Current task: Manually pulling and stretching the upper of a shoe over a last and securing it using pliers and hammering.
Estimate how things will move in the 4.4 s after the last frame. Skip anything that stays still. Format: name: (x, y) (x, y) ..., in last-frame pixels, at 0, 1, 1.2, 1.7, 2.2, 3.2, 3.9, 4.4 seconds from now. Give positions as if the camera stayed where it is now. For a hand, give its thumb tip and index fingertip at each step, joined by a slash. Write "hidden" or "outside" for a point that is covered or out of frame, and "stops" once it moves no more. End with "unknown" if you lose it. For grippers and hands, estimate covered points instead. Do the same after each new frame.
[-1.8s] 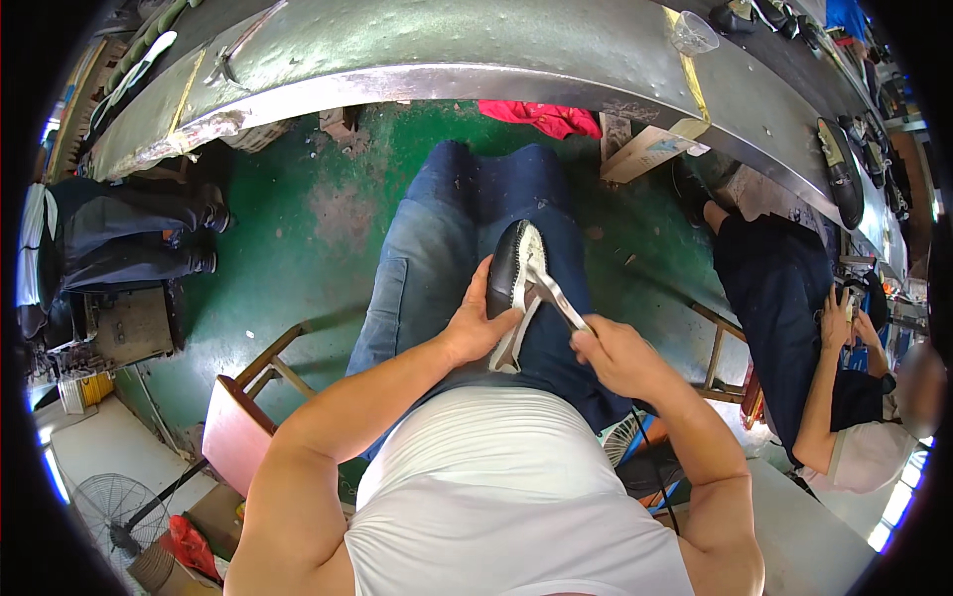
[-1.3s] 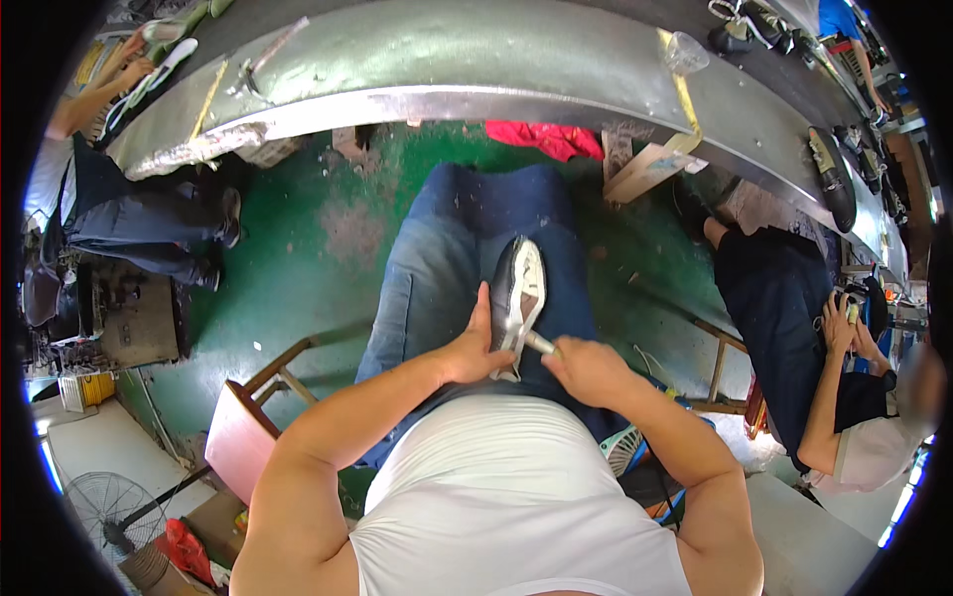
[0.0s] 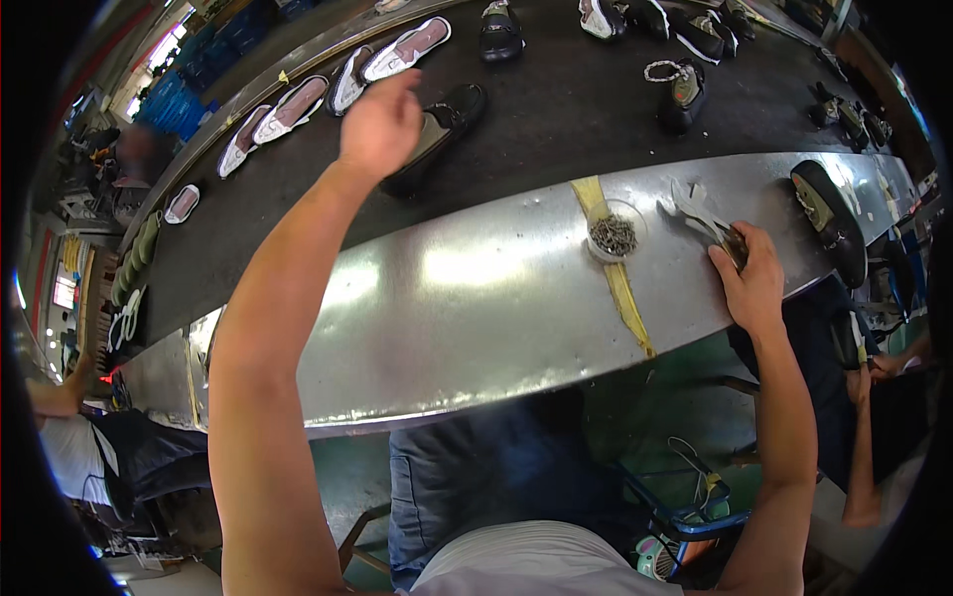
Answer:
metal lasting pliers: (706, 223) (722, 250) (711, 233) (714, 225) (563, 509) (502, 549) (515, 533) (521, 496)
black loafer on a last: (407, 48) (404, 54) (369, 110) (285, 390) (299, 367) (470, 548) (469, 543) (485, 526)
black loafer on a last: (348, 79) (357, 59) (325, 111) (242, 363) (254, 351) stops
left hand: (411, 103)/(412, 77) (400, 73)/(365, 75) (352, 135)/(325, 146) (287, 444)/(254, 415) (315, 326)/(299, 287) (453, 518)/(441, 480) (453, 506)/(444, 475) (477, 506)/(459, 472)
right hand: (720, 249)/(738, 227) (726, 277)/(747, 255) (717, 262)/(736, 240) (712, 273)/(734, 244) (556, 536)/(553, 526) (503, 565)/(504, 560) (534, 552)/(538, 544) (507, 529)/(529, 512)

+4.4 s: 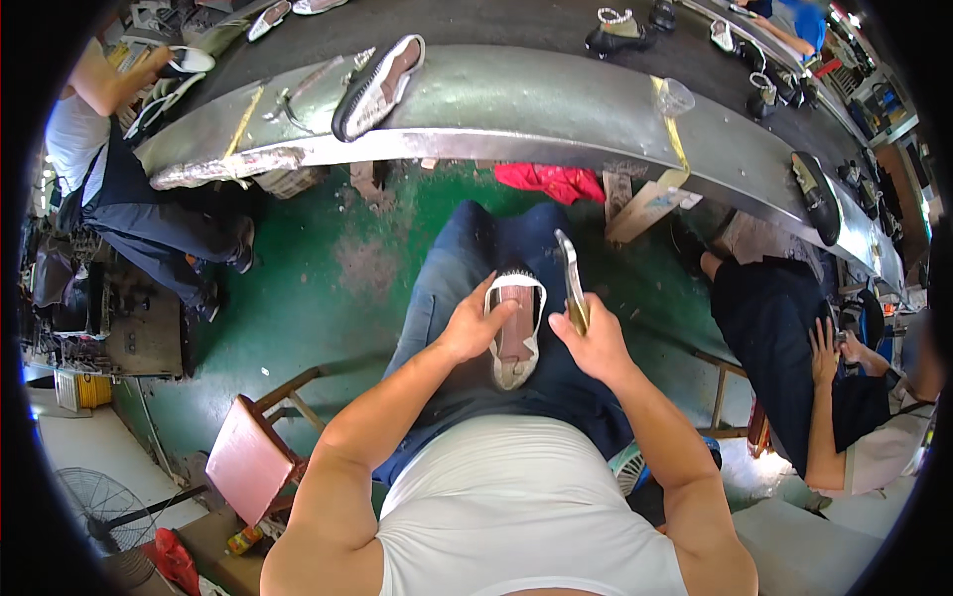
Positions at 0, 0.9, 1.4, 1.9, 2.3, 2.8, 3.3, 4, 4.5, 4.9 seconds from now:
metal lasting pliers: (572, 283) (556, 357) (532, 358) (543, 320) (578, 319) (555, 317) (547, 344) (602, 336) (576, 349) (563, 344)
black loafer on a last: (514, 326) (534, 328) (520, 319) (528, 313) (531, 317) (529, 321) (529, 321) (521, 305) (526, 340) (536, 344)
left hand: (510, 305)/(496, 276) (522, 372)/(502, 315) (484, 314)/(489, 308) (501, 322)/(494, 300) (519, 342)/(527, 305) (514, 354)/(521, 318) (516, 362)/(498, 300) (543, 261)/(546, 213) (506, 314)/(527, 313) (516, 330)/(516, 313)
right hand: (549, 317)/(567, 314) (582, 379)/(578, 349) (552, 380)/(558, 367) (570, 343)/(569, 313) (590, 341)/(598, 338) (564, 336)/(580, 344) (559, 366)/(572, 371) (602, 353)/(590, 361) (590, 382)/(585, 368) (590, 372)/(600, 366)

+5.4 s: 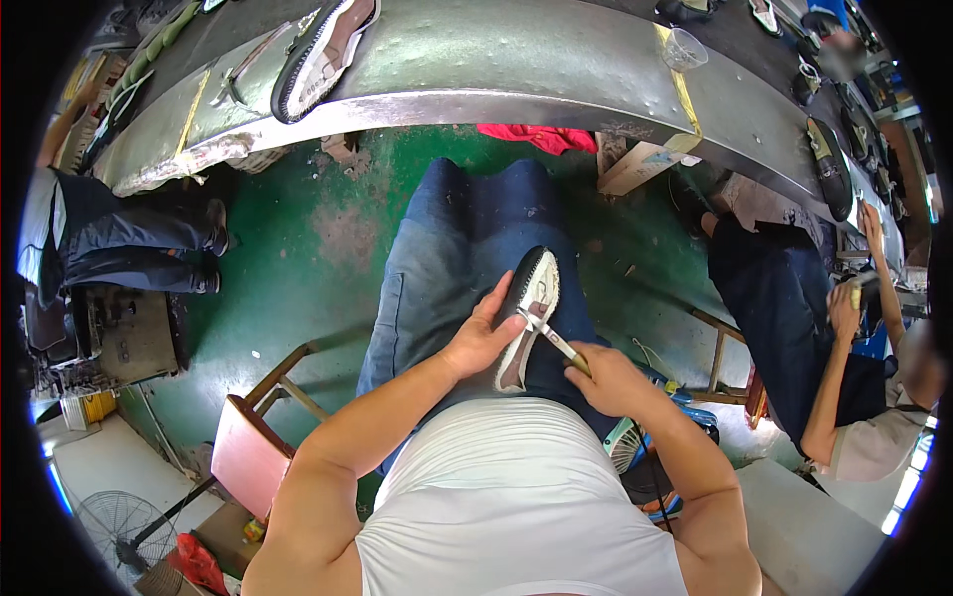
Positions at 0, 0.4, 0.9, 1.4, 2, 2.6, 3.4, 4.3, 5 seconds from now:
metal lasting pliers: (555, 340) (554, 329) (560, 290) (544, 321) (574, 312) (573, 300) (572, 298) (565, 310) (530, 301)
black loafer on a last: (526, 317) (528, 313) (535, 319) (524, 317) (525, 318) (488, 108) outside stops
black loafer on a last: (325, 57) (325, 57) (325, 57) (325, 57) (325, 57) (325, 57) (325, 57) (485, 313) (483, 309)
left hand: (521, 319)/(509, 275) (519, 317)/(512, 272) (521, 319)/(535, 289) (519, 338)/(497, 282) (515, 336)/(497, 290) (499, 45)/(473, 51) outside (491, 293)/(477, 232) (472, 265)/(476, 234)
right hand: (570, 363)/(575, 357) (550, 360)/(548, 362) (569, 312)/(573, 335) (554, 340)/(572, 344) (576, 321)/(570, 338) (584, 306)/(561, 326) (587, 301)/(559, 326) (565, 348)/(560, 338) (525, 325)/(524, 328)

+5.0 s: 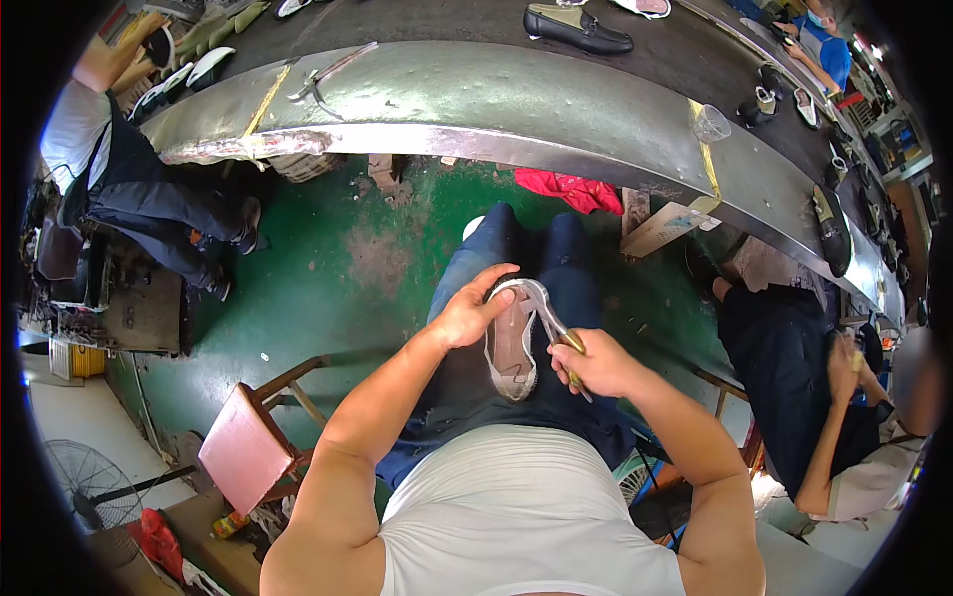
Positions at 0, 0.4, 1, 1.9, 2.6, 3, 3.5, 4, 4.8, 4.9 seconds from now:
metal lasting pliers: (558, 332) (550, 332) (597, 316) (579, 301) (581, 366) (589, 376) (585, 372) (595, 353) (586, 321) (585, 326)
black loafer on a last: (512, 338) (515, 336) (545, 375) (545, 361) (545, 348) (557, 354) (547, 350) (549, 345) (556, 349) (556, 350)
left hand: (510, 294)/(516, 269) (518, 294)/(525, 264) (542, 415)/(546, 332) (549, 392)/(550, 311) (523, 349)/(518, 346) (535, 365)/(533, 367) (543, 365)/(533, 316) (544, 361)/(526, 310) (548, 359)/(568, 331) (546, 364)/(567, 332)
right hand: (553, 352)/(550, 357) (553, 360)/(559, 348) (576, 355)/(574, 335) (567, 336)/(568, 322) (581, 393)/(588, 382) (599, 403)/(601, 392) (596, 386)/(599, 375) (599, 377)/(596, 375) (599, 340)/(604, 356) (596, 343)/(603, 358)

